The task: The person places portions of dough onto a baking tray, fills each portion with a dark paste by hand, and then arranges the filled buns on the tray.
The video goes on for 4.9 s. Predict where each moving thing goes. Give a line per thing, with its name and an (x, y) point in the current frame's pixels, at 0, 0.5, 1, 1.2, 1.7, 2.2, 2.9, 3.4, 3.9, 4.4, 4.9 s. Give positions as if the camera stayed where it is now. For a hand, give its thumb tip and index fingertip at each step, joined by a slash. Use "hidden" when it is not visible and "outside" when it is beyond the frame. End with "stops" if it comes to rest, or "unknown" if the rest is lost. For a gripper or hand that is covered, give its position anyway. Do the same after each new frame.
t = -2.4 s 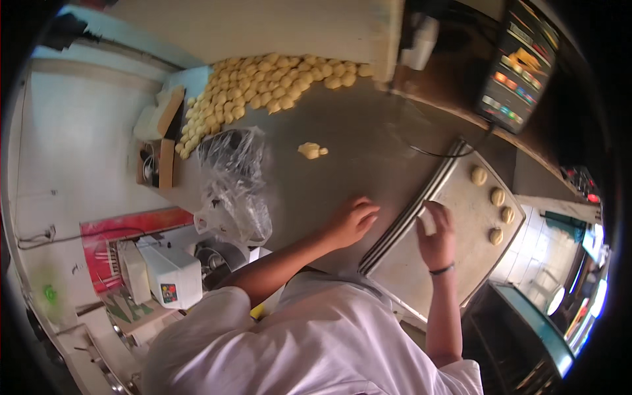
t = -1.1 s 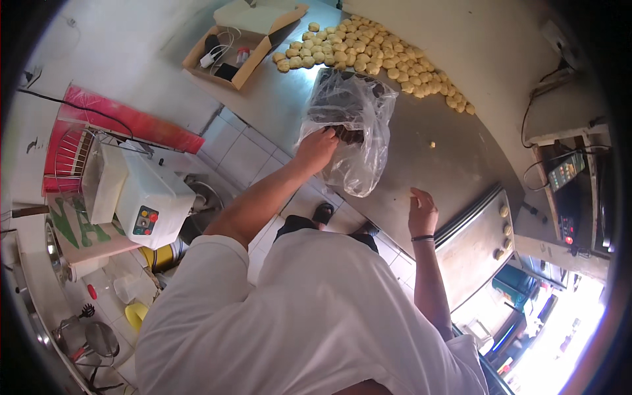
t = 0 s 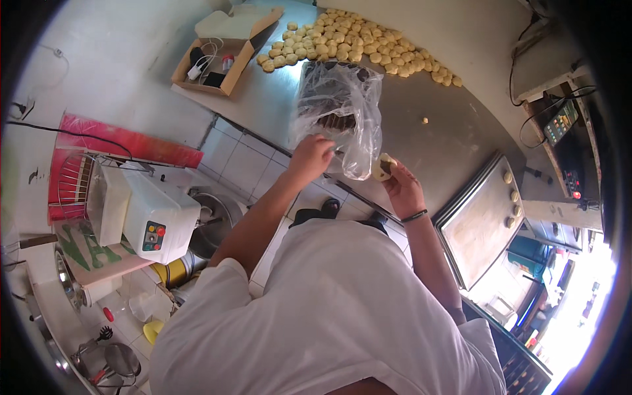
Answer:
pale yellow dough portion: (383, 167) (401, 172) (413, 186) (409, 191) (400, 193) (394, 203) (454, 213) (483, 210) (506, 206) stops
pale yellow dough portion: hidden hidden hidden hidden hidden hidden hidden hidden hidden (447, 147) (433, 200)
left hand: (333, 151)/(335, 142) (391, 167)/(392, 162) (412, 192)/(421, 177) (407, 186)/(406, 184) (402, 193)/(411, 189) (393, 203)/(400, 198) (447, 216)/(459, 202) (459, 202)/(462, 194) (428, 203)/(426, 192) (358, 209)/(358, 199) (332, 138)/(334, 120)
right hand: (394, 168)/(386, 159) (411, 176)/(405, 161) (419, 186)/(416, 176) (411, 198)/(413, 184) (402, 200)/(406, 192) (397, 209)/(400, 202) (462, 213)/(459, 206) (489, 207)/(499, 201) (452, 126)/(457, 113) (451, 147)/(448, 145) (433, 201)/(431, 197)

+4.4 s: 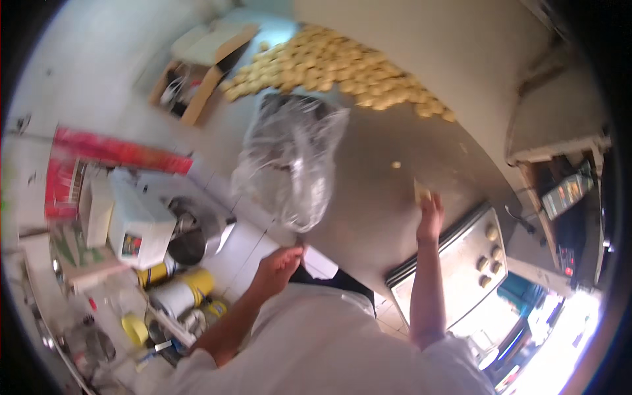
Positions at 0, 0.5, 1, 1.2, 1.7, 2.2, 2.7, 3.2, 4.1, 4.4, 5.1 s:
pale yellow dough portion: (424, 196) (390, 257) (376, 215) (356, 219) (362, 218) (318, 209) (334, 261) (345, 255) (356, 244) (359, 250) (352, 245)
left hand: (298, 258)/(301, 247) (286, 177)/(290, 158) (290, 173)/(296, 159) (293, 171)/(297, 162) (298, 173)/(302, 168) (283, 213)/(289, 201) (288, 185)/(290, 170) (297, 174)/(298, 166) (340, 263)/(353, 243) (358, 249)/(362, 245) (349, 243)/(353, 237)
right hand: (429, 196)/(425, 194) (386, 260)/(387, 255) (370, 227)/(372, 218) (354, 231)/(352, 221) (355, 230)/(355, 221) (324, 208)/(319, 202) (340, 263)/(336, 255) (356, 264)/(350, 251) (360, 252)/(364, 239) (360, 260)/(367, 245) (355, 249)/(357, 243)

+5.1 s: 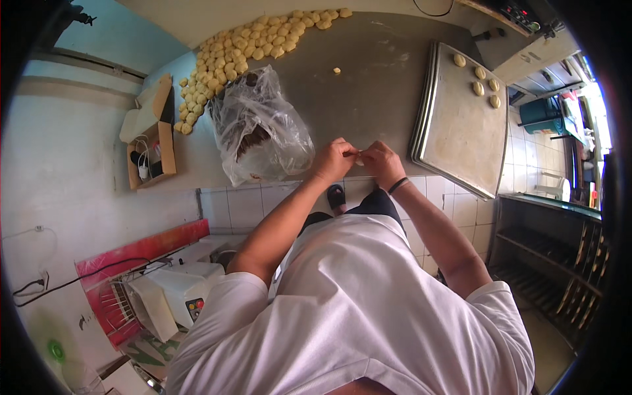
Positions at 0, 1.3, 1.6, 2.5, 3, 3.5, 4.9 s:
pale yellow dough portion: (359, 158) hidden (457, 77) stops
pale yellow dough portion: hidden hidden hidden (373, 43) (393, 126) hidden (265, 138)
pale yellow dough portion: hidden hidden hidden (356, 28) (375, 113) stops
left hand: (355, 159)/(354, 152) (419, 117)/(416, 106) (402, 135)/(397, 129) (314, 195)/(312, 188) (268, 149)/(259, 136) (271, 145)/(267, 135) (285, 144)/(280, 135)
right hand: (363, 158)/(361, 153) (444, 90)/(448, 76) (417, 84)/(414, 68) (385, 42)/(382, 39) (403, 127)/(396, 122) (404, 146)/(404, 139) (301, 129)/(290, 124)

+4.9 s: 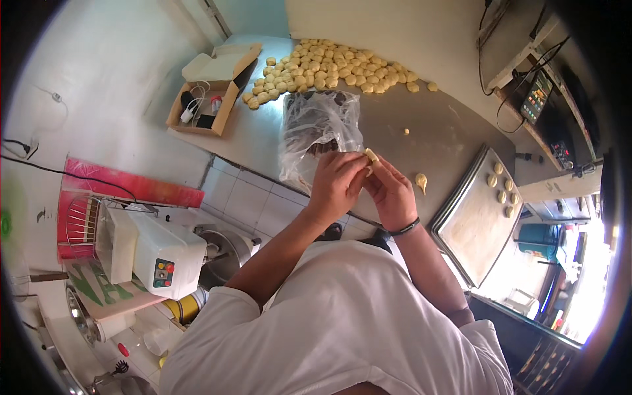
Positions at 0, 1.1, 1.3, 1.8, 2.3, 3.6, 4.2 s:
pale yellow dough portion: (370, 158) (393, 208) (389, 205) (389, 209) (438, 204) (502, 227) (502, 227)
left hand: (363, 170)/(365, 160) (391, 204)/(393, 199) (385, 202)/(394, 194) (383, 213)/(388, 207) (433, 205)/(434, 199) (334, 179)/(333, 169) (319, 163)/(318, 148)
right hand: (380, 165)/(370, 155) (392, 218)/(393, 206) (390, 210)/(393, 200) (390, 222)/(394, 207) (437, 207)/(440, 198) (438, 206)/(440, 188) (421, 180)/(417, 174)

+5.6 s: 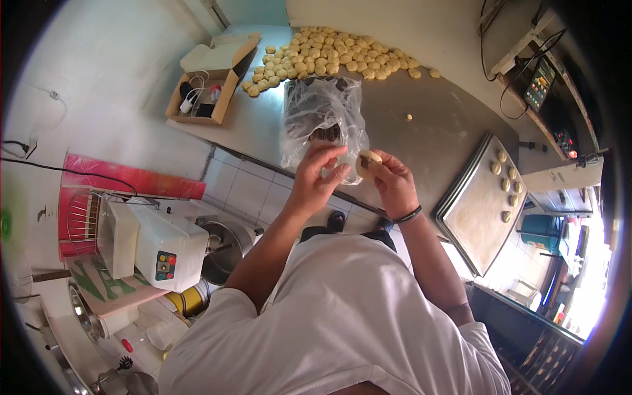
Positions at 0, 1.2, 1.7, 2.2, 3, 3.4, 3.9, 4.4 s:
pale yellow dough portion: (367, 164) (392, 193) (393, 197) (462, 202) (499, 200) stops
pale yellow dough portion: (415, 73) (415, 73) (415, 73) (415, 73) (415, 73) (415, 74) (446, 162) (410, 193)
left hand: (350, 171)/(350, 153) (388, 192)/(393, 185) (391, 200)/(392, 195) (442, 207)/(453, 194) (439, 200)/(435, 193) (386, 206)/(382, 198) (324, 175)/(320, 162) (316, 145)/(315, 132)
right hand: (373, 162)/(367, 153) (396, 197)/(396, 189) (398, 208)/(401, 194) (462, 205)/(463, 196) (466, 184)/(472, 169) (407, 82)/(414, 75) (446, 166)/(445, 160) (415, 204)/(412, 191)

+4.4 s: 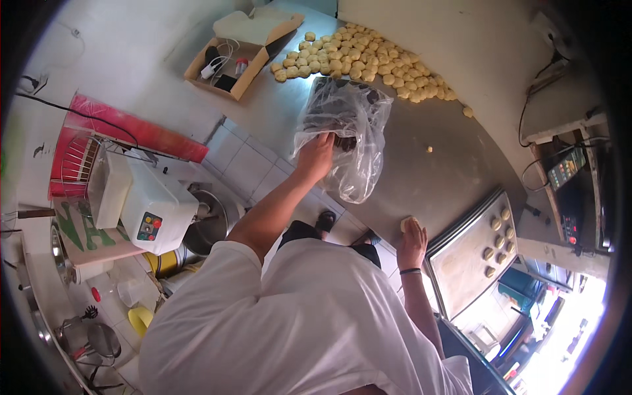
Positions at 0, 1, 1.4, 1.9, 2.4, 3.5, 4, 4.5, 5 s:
pale yellow dough portion: (407, 224) (370, 197) (391, 199) (397, 222) (390, 220) (483, 247) (482, 233) stops
pale yellow dough portion: (468, 112) (468, 112) (468, 112) (468, 112) (468, 112) (468, 112) (468, 112) (468, 112) (435, 185)
left hand: (328, 148)/(331, 134) (348, 195)/(356, 176) (383, 207)/(389, 191) (394, 219)/(395, 215) (385, 219)/(389, 213) (439, 242)/(448, 220) (439, 240)/(439, 231) (397, 233)/(395, 223) (328, 179)/(329, 168)
right hand: (408, 233)/(409, 220) (378, 196)/(373, 185) (396, 204)/(397, 194) (390, 232)/(400, 218) (391, 222)/(393, 217) (479, 249)/(482, 240) (471, 239)/(481, 228) (458, 127)/(461, 117) (439, 189)/(437, 185)

